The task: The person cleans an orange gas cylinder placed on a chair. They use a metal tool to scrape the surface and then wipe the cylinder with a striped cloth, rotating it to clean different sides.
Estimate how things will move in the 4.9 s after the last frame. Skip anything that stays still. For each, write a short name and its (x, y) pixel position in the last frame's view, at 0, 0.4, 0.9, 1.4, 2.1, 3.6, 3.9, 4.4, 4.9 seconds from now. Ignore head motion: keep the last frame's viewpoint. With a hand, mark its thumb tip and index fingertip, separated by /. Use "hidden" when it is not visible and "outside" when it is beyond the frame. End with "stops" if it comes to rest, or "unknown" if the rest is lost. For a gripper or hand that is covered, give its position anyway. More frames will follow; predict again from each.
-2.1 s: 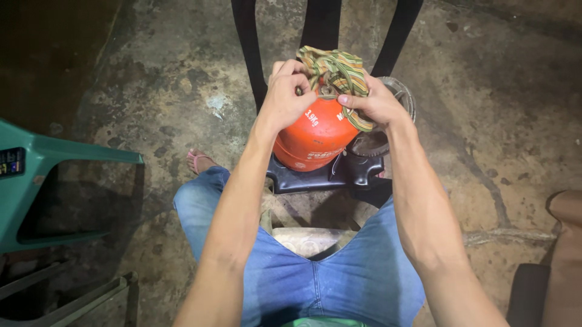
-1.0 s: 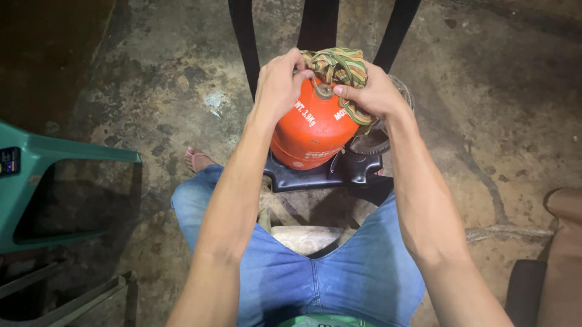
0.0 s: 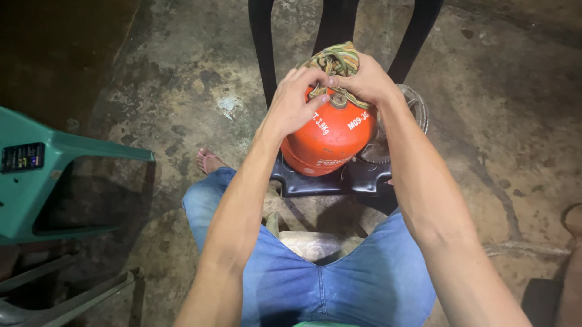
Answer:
striped cloth: (336, 62) (336, 64) (337, 61) (337, 62) (336, 63) (394, 100) (391, 114) (347, 99) (337, 93)
left hand: (327, 98)/(326, 83) (325, 100)/(332, 93) (322, 95)/(324, 95) (328, 109)/(325, 105) (308, 69)/(295, 44) (321, 86)/(313, 70) (320, 85)/(313, 70) (320, 87)/(313, 70) (316, 92)/(312, 69)
right hand: (327, 84)/(329, 62) (326, 81)/(331, 61) (331, 70)/(335, 60) (330, 68)/(344, 59) (340, 68)/(350, 63) (419, 89)/(420, 88) (412, 93)/(419, 86) (347, 110)/(343, 94) (338, 105)/(340, 101)

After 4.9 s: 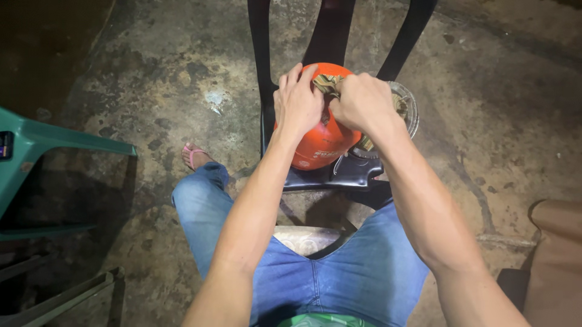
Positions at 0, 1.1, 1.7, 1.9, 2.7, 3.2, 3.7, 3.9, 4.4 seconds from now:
striped cloth: (338, 89) (376, 126) (375, 133) (374, 135) (373, 134) (376, 133) (371, 141) (369, 136) (375, 107)
right hand: (339, 100)/(340, 97) (364, 76)/(358, 74) (340, 88)/(342, 80) (341, 95)/(337, 86) (338, 93)/(343, 79) (350, 97)/(336, 88) (334, 93)/(344, 93) (337, 88)/(340, 86) (382, 50)/(379, 51)

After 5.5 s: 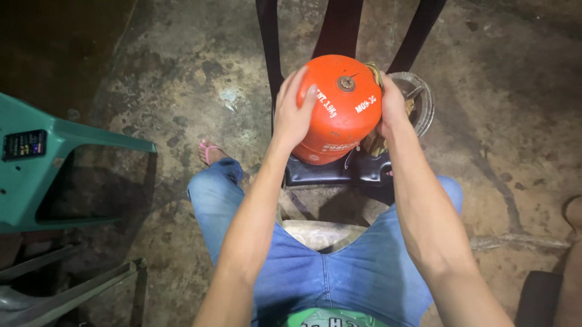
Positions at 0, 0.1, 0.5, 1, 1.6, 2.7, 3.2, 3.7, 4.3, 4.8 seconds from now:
orange gas cylinder: (335, 109) (335, 109) (332, 109) (319, 119) (304, 130) (317, 130) (285, 130) (294, 127) (286, 126) (289, 120)
striped cloth: (377, 123) (379, 131) (381, 130) (385, 111) (371, 115) (371, 134) (378, 124) (377, 118) (349, 122) (343, 130)
left hand: (313, 90)/(303, 69) (301, 102)/(291, 86) (277, 121)/(280, 125) (276, 130)/(288, 132) (261, 116)/(274, 107) (340, 90)/(330, 74) (258, 80)/(242, 87) (252, 126)/(249, 146) (250, 122)/(252, 146) (248, 120)/(256, 139)
right hand: (381, 72)/(364, 73) (379, 72)/(363, 74) (369, 63)/(357, 70) (342, 73)/(336, 73) (337, 127)/(336, 110) (325, 162)/(323, 148) (339, 123)/(332, 124) (352, 72)/(344, 78) (272, 141)/(264, 117) (275, 173)/(271, 146)

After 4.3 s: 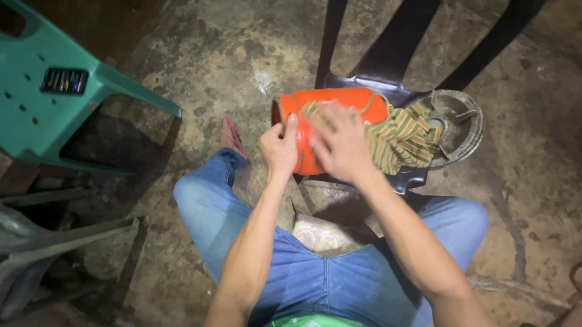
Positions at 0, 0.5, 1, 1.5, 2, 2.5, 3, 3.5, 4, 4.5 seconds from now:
striped cloth: (397, 138) (389, 144) (386, 154) (378, 169) (374, 173) (372, 170) (388, 161) (394, 150) (382, 149) (375, 138)
left hand: (293, 115)/(288, 139) (292, 112)/(293, 133) (289, 107)/(292, 129) (291, 103)/(295, 126) (293, 100)/(296, 123) (290, 103)/(295, 124) (294, 107)/(296, 129) (296, 112)/(298, 127) (298, 118)/(297, 138) (296, 118)/(298, 140)
right hand: (312, 139)/(310, 114) (308, 173)/(309, 145) (298, 162)/(302, 131) (305, 164)/(303, 132) (303, 158)/(304, 127) (303, 157)/(308, 127) (336, 133)/(348, 105) (358, 122)/(365, 97) (339, 110)/(342, 91) (369, 122)/(366, 105)

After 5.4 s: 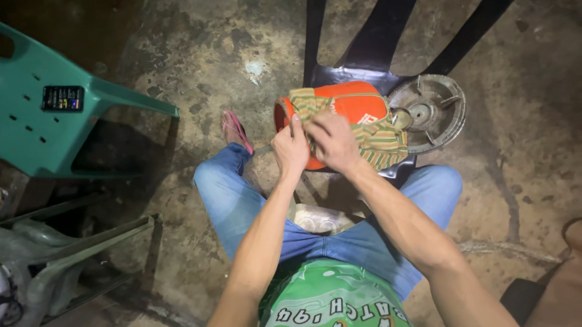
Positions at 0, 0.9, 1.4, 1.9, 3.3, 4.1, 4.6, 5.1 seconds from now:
striped cloth: (364, 141) (370, 133) (362, 140) (367, 140) (358, 127) (348, 126) (334, 131) (361, 144)
left hand: (296, 115)/(302, 128) (295, 117)/(299, 132) (294, 103)/(300, 121) (295, 92)/(296, 116) (292, 103)/(299, 125) (291, 99)/(301, 118) (294, 99)/(303, 119) (291, 104)/(299, 120)
right hand: (314, 135)/(307, 124) (334, 101)/(333, 90) (312, 134)/(309, 108) (369, 87)/(370, 75) (326, 114)/(326, 98) (305, 95)/(304, 77) (313, 107)/(314, 84) (384, 87)/(380, 83)

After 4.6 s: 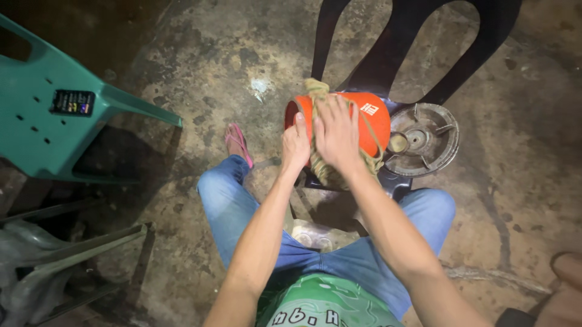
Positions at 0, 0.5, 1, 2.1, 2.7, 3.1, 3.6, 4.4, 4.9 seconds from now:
striped cloth: (336, 145) (362, 160) (365, 157) (351, 154) (348, 147) (360, 158) (356, 160) (344, 147) (342, 144)
left hand: (299, 114)/(307, 133) (296, 118)/(303, 134) (307, 145)/(302, 156) (292, 109)/(296, 130) (293, 111)/(297, 133) (295, 112)/(298, 133) (301, 148)/(296, 153) (296, 110)/(297, 127) (295, 107)/(302, 123)
right hand: (317, 122)/(319, 101) (385, 106)/(381, 103) (385, 98)/(386, 94) (313, 140)/(320, 112) (313, 140)/(321, 112) (380, 101)/(378, 100) (385, 109)/(379, 112) (332, 120)/(334, 103) (319, 153)/(323, 128)

